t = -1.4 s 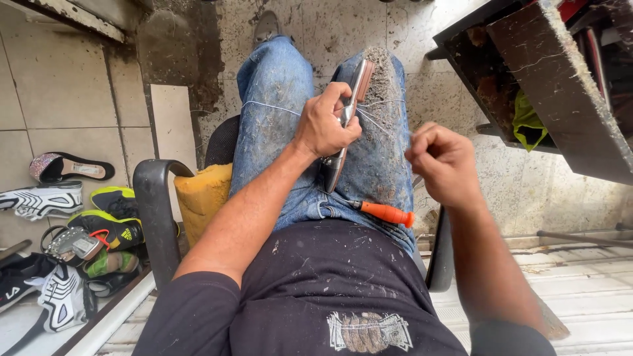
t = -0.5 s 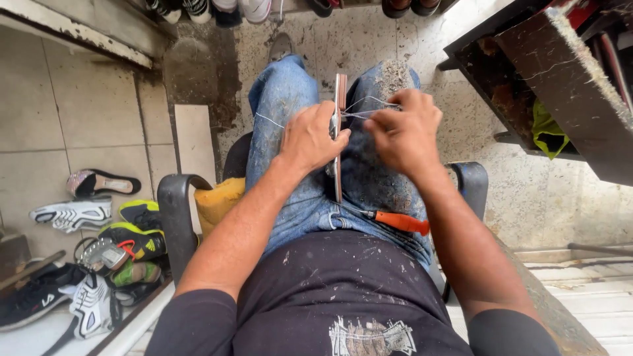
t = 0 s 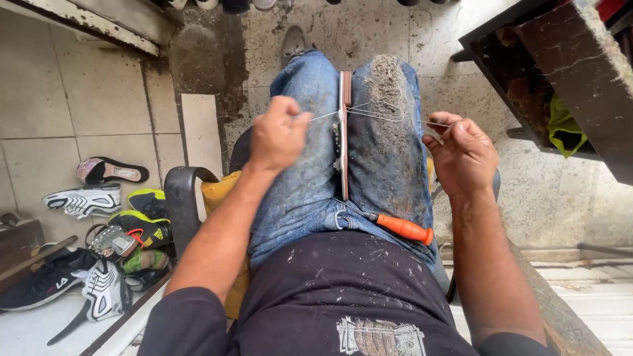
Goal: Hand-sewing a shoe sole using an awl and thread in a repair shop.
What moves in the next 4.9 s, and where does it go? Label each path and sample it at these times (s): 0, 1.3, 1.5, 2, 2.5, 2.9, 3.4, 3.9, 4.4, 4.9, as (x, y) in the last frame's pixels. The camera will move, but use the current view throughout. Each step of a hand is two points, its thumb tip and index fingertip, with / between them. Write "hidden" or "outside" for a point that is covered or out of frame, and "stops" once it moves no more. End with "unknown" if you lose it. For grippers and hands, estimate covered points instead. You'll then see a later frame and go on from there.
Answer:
studded black sandal with brown sole: (344, 135) (344, 135) (344, 135) (364, 125) (363, 130) (363, 131) (379, 139) (380, 138) (377, 133) (376, 130)
orange-handled awl: (398, 225) (398, 225) (398, 225) (426, 218) (421, 171) (420, 172) (442, 174) (447, 144) (438, 134) (425, 122)
white sewing thread: (364, 114) (355, 120) (398, 125) stops
left hand: (306, 117)/(295, 113) (153, 160)/(123, 146) (249, 126)/(221, 106) (365, 135)/(356, 114) (355, 117)/(359, 102) (356, 118)/(361, 104) (379, 139)/(385, 108) (378, 144)/(391, 110) (373, 139)/(390, 109) (373, 136)/(391, 109)
right hand: (457, 127)/(449, 141) (464, 131)/(469, 120) (446, 168)/(455, 161) (419, 228)/(415, 213) (409, 178)/(413, 155) (408, 177)/(411, 156) (435, 191)/(431, 166) (439, 174)/(429, 157) (436, 169)/(426, 149) (434, 162)/(426, 146)

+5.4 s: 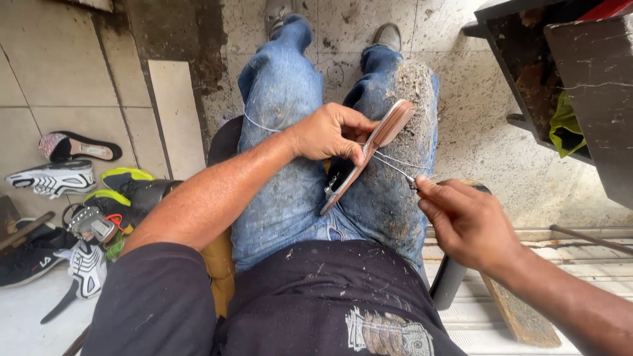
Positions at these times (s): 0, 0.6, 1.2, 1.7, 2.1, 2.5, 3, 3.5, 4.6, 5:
studded black sandal with brown sole: (367, 155) (366, 154) (365, 155) (368, 161) (370, 157) (364, 153) (373, 165) (380, 186) (375, 179) (374, 187)
orange-handled awl: (417, 186) (421, 188) (412, 181) (419, 188) (416, 189) (404, 178) (388, 180) (447, 222) (435, 209) (473, 207)
white sewing thread: (394, 159) (394, 159) (394, 159) (394, 159) (394, 159) (394, 159) (394, 159) (357, 162) (291, 158) (299, 161)
left hand: (368, 163)/(381, 133) (370, 163)/(383, 131) (369, 161)/(381, 130) (362, 180)/(376, 119) (370, 167)/(364, 103) (364, 162)/(366, 115) (383, 174)/(379, 122) (334, 163)/(339, 158) (367, 186)/(372, 160) (379, 198)/(363, 175)
right hand: (423, 202)/(418, 187) (423, 197)/(417, 180) (422, 199)/(413, 181) (427, 204)/(421, 185) (426, 205)/(417, 184) (415, 190)/(404, 177) (387, 177)/(395, 163) (400, 173)/(401, 169) (393, 166)/(395, 162) (381, 179)/(388, 171)

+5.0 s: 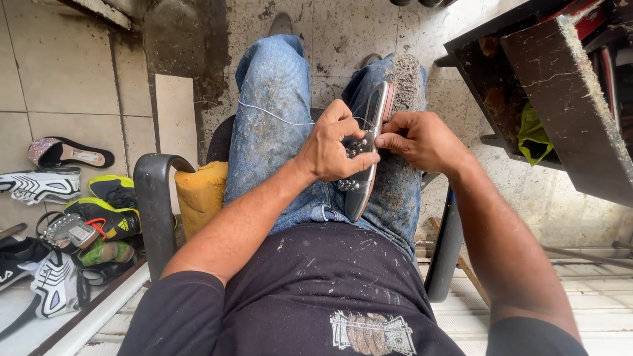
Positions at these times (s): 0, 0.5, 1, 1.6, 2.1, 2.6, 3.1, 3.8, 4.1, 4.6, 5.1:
studded black sandal with brown sole: (370, 150) (361, 143) (354, 141) (349, 144) (348, 147) (335, 150) (335, 150) (335, 150) (341, 151) (357, 136) (356, 140)
orange-handled awl: (460, 144) (506, 133) (394, 227) (391, 222) (391, 222) (391, 222) (391, 222) (391, 222) (390, 221) (424, 196) (417, 187)
white sewing thread: (302, 124) (387, 123) (385, 125) (382, 136) (365, 123) (356, 123) (333, 125) (324, 129) (384, 131) stops
left hand: (376, 155)/(360, 137) (372, 151)/(351, 125) (359, 144)/(350, 112) (351, 141)/(340, 102) (354, 156)/(346, 105) (287, 131)/(272, 114) (67, 122)/(40, 110) (180, 115)/(139, 86) (352, 150)/(337, 120) (355, 130)/(357, 107) (352, 131)/(357, 110)
right hand: (377, 141)/(382, 137) (403, 138)/(448, 142) (369, 190)/(386, 164) (446, 161)/(444, 146) (370, 143)/(377, 134) (449, 149)/(450, 161) (474, 171)/(468, 186) (418, 191)/(432, 183) (379, 227)/(386, 213) (396, 208)/(400, 181) (393, 195)/(395, 171)

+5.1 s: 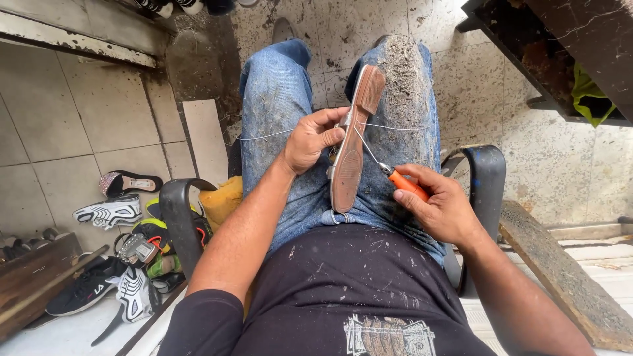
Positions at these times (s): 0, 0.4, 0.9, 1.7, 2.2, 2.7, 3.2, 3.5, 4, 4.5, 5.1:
studded black sandal with brown sole: (354, 138) (355, 139) (355, 138) (366, 137) (361, 132) (361, 135) (361, 130) (366, 138) stops
orange-handled awl: (405, 185) (408, 177) (408, 179) (419, 144) (405, 129) (395, 125) (380, 119) (386, 131) hidden hidden hidden
white sewing thread: (384, 127) (384, 127) (384, 127) (384, 127) (384, 127) (384, 127) (384, 127) (384, 127) (298, 119) (345, 119) (346, 122)
left hand: (347, 131)/(350, 108) (348, 133)/(350, 99) (349, 133)/(353, 99) (363, 144)/(370, 97) (357, 141)/(366, 96) (356, 141)/(365, 97) (359, 144)/(360, 93) (370, 148)/(351, 95) (368, 144)/(348, 109) (329, 120)/(335, 116) (327, 110)/(331, 124)
right hand: (396, 192)/(396, 167) (411, 179)/(402, 164) (415, 177)/(401, 163) (433, 156)/(418, 143) (418, 149)/(408, 136) (409, 146)/(401, 136) (399, 146)/(396, 138) (371, 138)/(378, 131) (373, 138)/(391, 139) (372, 139)/(386, 135) (376, 134)/(387, 141)

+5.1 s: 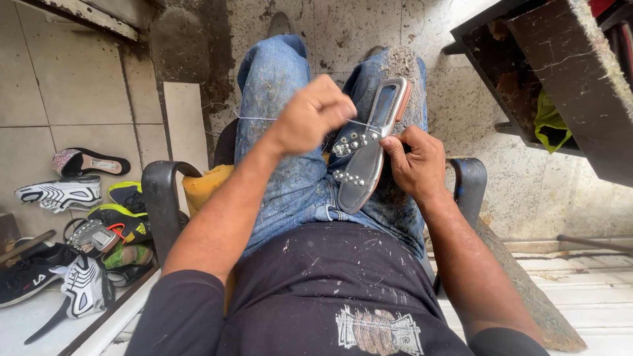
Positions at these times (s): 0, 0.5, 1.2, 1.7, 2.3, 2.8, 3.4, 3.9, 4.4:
studded black sandal with brown sole: (372, 145) (373, 147) (368, 146) (343, 140) stops
white sewing thread: (360, 123) (292, 128) (296, 125) (374, 126) (353, 124) (369, 125) (366, 125) (368, 135) (372, 132)
left hand: (347, 109)/(347, 122) (366, 145)/(372, 130) (389, 168)/(355, 138) (348, 138)/(331, 120) (348, 142)/(334, 126) (349, 143)/(343, 108) (352, 142)/(343, 103) (343, 142)/(338, 102) (344, 142)/(342, 103)
right hand: (384, 139)/(392, 146) (388, 138)/(392, 145) (372, 144)/(394, 149) (403, 187)/(420, 175) (358, 127)/(371, 118) (399, 131)/(421, 125) (395, 126)/(419, 111) (407, 157)/(422, 140) (417, 146)/(407, 151)

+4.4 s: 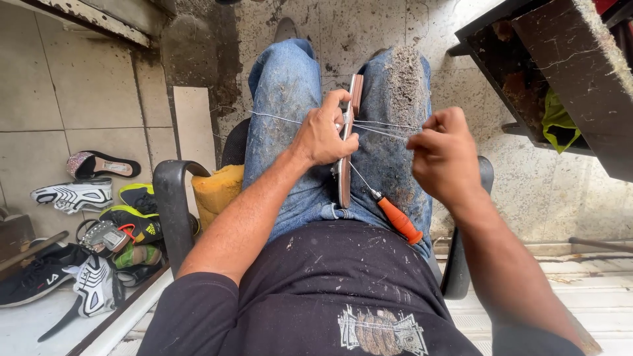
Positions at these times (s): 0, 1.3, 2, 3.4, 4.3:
studded black sandal with brown sole: (348, 139) (344, 144) (344, 144) (342, 139) (337, 149)
white sewing thread: (378, 128) (361, 119) (363, 123) (325, 132) (353, 142)
left hand: (350, 139)/(348, 101) (415, 43)/(423, 14) (286, 132)/(280, 153) (302, 124)/(305, 143) (309, 171)/(302, 193)
right hand: (423, 140)/(412, 146) (374, 122)/(377, 122) (486, 117)/(474, 133) (329, 153)/(355, 119) (374, 152)/(384, 159)

